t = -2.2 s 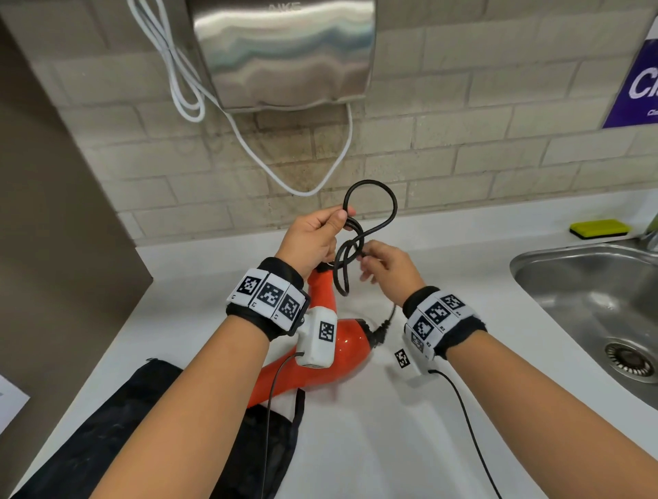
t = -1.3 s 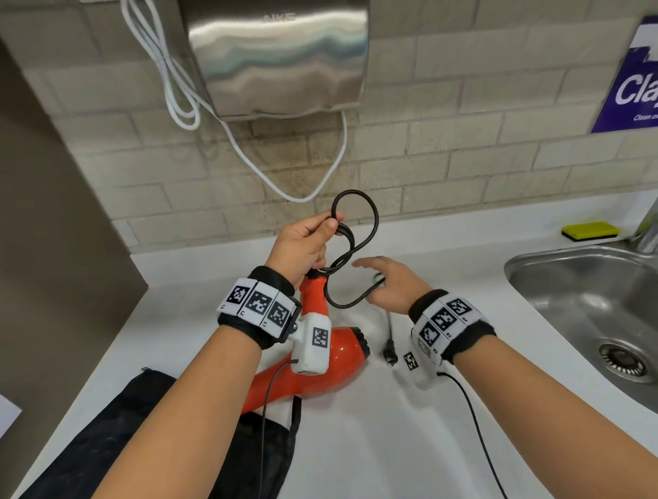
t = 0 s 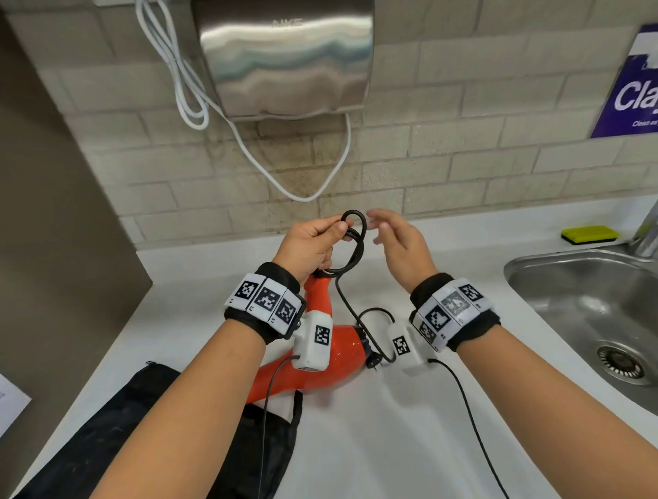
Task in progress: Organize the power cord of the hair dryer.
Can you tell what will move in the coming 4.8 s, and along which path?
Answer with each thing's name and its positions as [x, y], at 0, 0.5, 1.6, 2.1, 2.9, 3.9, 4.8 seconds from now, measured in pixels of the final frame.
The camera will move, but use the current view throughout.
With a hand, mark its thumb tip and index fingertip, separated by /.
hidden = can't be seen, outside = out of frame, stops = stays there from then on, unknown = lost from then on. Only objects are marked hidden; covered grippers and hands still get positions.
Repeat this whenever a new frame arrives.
black power cord with plug: [347, 254] [345, 255] [350, 255] [353, 254] [357, 253] [358, 251] [368, 238]
left hand: [340, 222]/[350, 217] [337, 221]/[347, 219] [349, 233]/[363, 228] [351, 229]/[363, 228] [344, 226]/[356, 228] [345, 224]/[359, 225] [357, 222]/[371, 221]
right hand: [383, 226]/[368, 214] [346, 233]/[354, 231] [366, 209]/[360, 220] [364, 209]/[358, 214] [374, 349]/[366, 339] [393, 283]/[381, 273] [354, 250]/[369, 231]

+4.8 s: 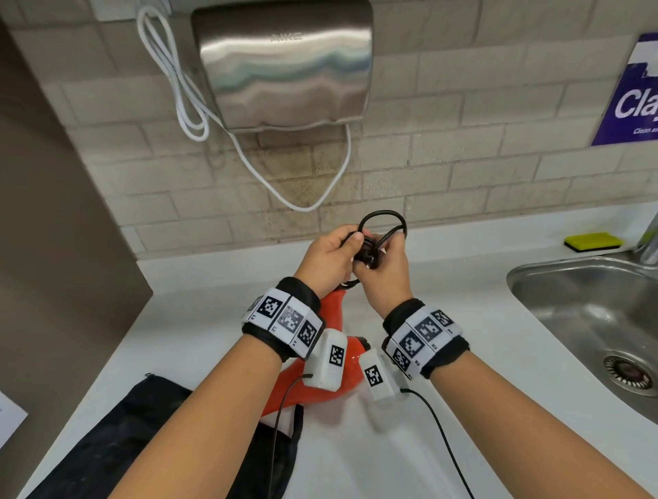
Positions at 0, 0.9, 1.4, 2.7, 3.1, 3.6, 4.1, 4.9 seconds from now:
black power cord with plug: [369, 249] [338, 250] [345, 261] [344, 262] [346, 268] [348, 267] [348, 273] [361, 276]
left hand: [357, 233]/[371, 233] [314, 227]/[326, 225] [322, 227]/[337, 230] [330, 229]/[346, 227] [329, 232]/[344, 236] [336, 233]/[350, 237] [351, 240]/[358, 248] [362, 252]/[373, 248]
right hand: [355, 261]/[370, 242] [409, 306]/[405, 306] [376, 294]/[362, 287] [352, 295]/[328, 271] [378, 293]/[365, 299] [348, 240]/[347, 237] [337, 259]/[341, 251] [367, 220]/[359, 229]

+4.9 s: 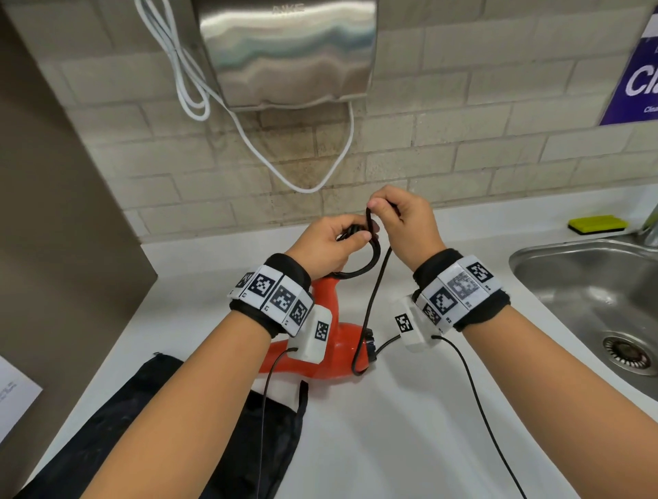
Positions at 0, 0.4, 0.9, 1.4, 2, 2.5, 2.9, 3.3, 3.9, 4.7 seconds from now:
black power cord with plug: [365, 255] [359, 249] [356, 247] [346, 243] [355, 227] [369, 233] [334, 237] [351, 238] [354, 247] [356, 252]
left hand: [365, 230]/[377, 227] [351, 223]/[360, 222] [346, 222]/[358, 220] [339, 213]/[347, 215] [336, 207]/[345, 210] [352, 216]/[365, 211] [314, 204]/[330, 205] [335, 206]/[350, 210] [340, 207]/[350, 220] [356, 216]/[362, 223]
right hand: [370, 198]/[363, 208] [400, 276]/[391, 273] [431, 339]/[411, 336] [397, 280]/[401, 284] [369, 243]/[384, 239] [354, 237]/[358, 233] [423, 318]/[424, 318] [349, 276]/[334, 262] [403, 283]/[389, 281] [345, 230]/[345, 227]

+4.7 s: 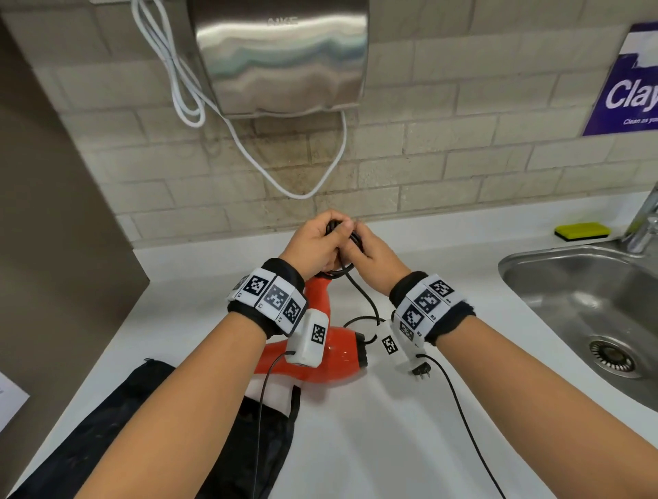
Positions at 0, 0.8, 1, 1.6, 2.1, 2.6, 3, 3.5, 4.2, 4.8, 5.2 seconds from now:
orange hair dryer: [319, 354] [317, 353] [318, 353] [316, 352] [321, 354] [322, 353] [322, 357] [313, 360] [307, 355] stops
black power cord with plug: [347, 257] [353, 255] [353, 255] [351, 253] [351, 244] [353, 245] [355, 251] [350, 241] [351, 243] [346, 240] [339, 244]
left hand: [348, 222]/[354, 229] [352, 238]/[361, 236] [353, 225]/[360, 237] [351, 226]/[356, 235] [345, 217]/[354, 223] [337, 214]/[347, 222] [340, 218]/[350, 230] [333, 223]/[340, 224] [326, 214]/[337, 218] [331, 224]/[340, 220] [315, 214]/[327, 216]
right hand: [337, 235]/[337, 232] [367, 213]/[353, 218] [367, 210]/[356, 214] [365, 207]/[356, 213] [384, 218]/[375, 211] [410, 350]/[430, 349] [418, 371]/[424, 372] [379, 259]/[385, 260] [325, 251]/[348, 245] [326, 237]/[331, 217] [379, 296]/[377, 306]

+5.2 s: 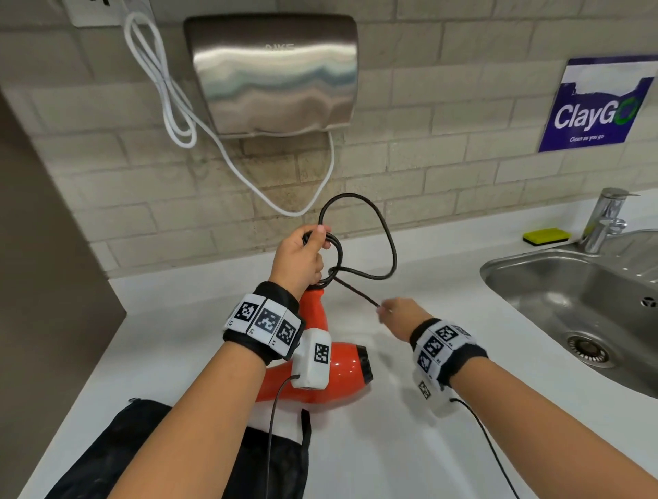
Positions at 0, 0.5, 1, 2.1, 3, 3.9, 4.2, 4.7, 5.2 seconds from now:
black power cord with plug: [340, 257] [337, 252] [339, 254] [336, 266] [333, 274] [345, 266] [346, 268] [348, 260] [344, 254]
left hand: [320, 228]/[332, 229] [319, 229]/[330, 225] [324, 229]/[333, 229] [324, 232]/[332, 237] [333, 241]/[338, 245] [340, 240]/[349, 245] [335, 244]/[343, 243] [331, 238]/[338, 241] [326, 230]/[332, 232]
right hand: [380, 307]/[377, 318] [343, 286]/[325, 269] [326, 295]/[313, 284] [385, 277]/[369, 274] [334, 257]/[330, 277] [371, 244]/[366, 236] [367, 360]/[361, 342] [381, 282]/[379, 289] [360, 265]/[360, 278]

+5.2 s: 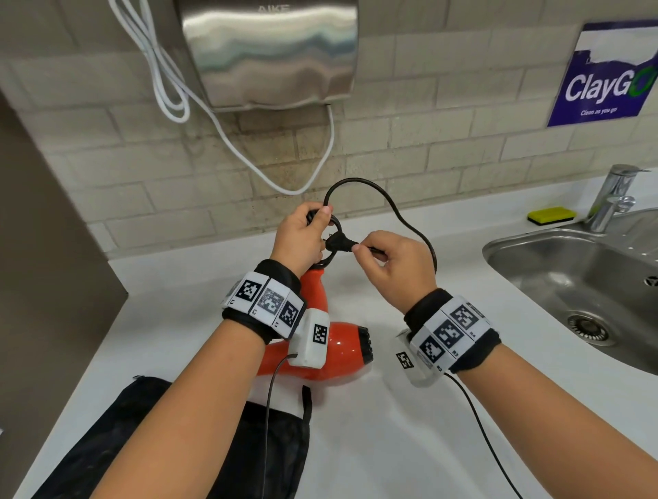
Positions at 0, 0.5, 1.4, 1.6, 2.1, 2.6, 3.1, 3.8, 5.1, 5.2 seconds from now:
black power cord with plug: [343, 231] [348, 232] [347, 241] [347, 239] [344, 234] [340, 241] [342, 239] [337, 247] [335, 251] [333, 251]
left hand: [325, 207]/[331, 210] [333, 206]/[339, 207] [331, 213]/[339, 207] [333, 214]/[342, 208] [330, 211]/[339, 207] [319, 212]/[331, 216] [323, 214]/[336, 207] [328, 215]/[338, 210] [337, 218]/[345, 227] [341, 221]/[342, 227]
right hand: [359, 242]/[360, 255] [364, 241]/[367, 252] [345, 248]/[332, 256] [354, 258]/[347, 263] [352, 247]/[351, 248] [388, 213]/[387, 200] [330, 270]/[321, 264] [399, 285]/[382, 270] [324, 244]/[328, 240] [325, 241]/[328, 246]

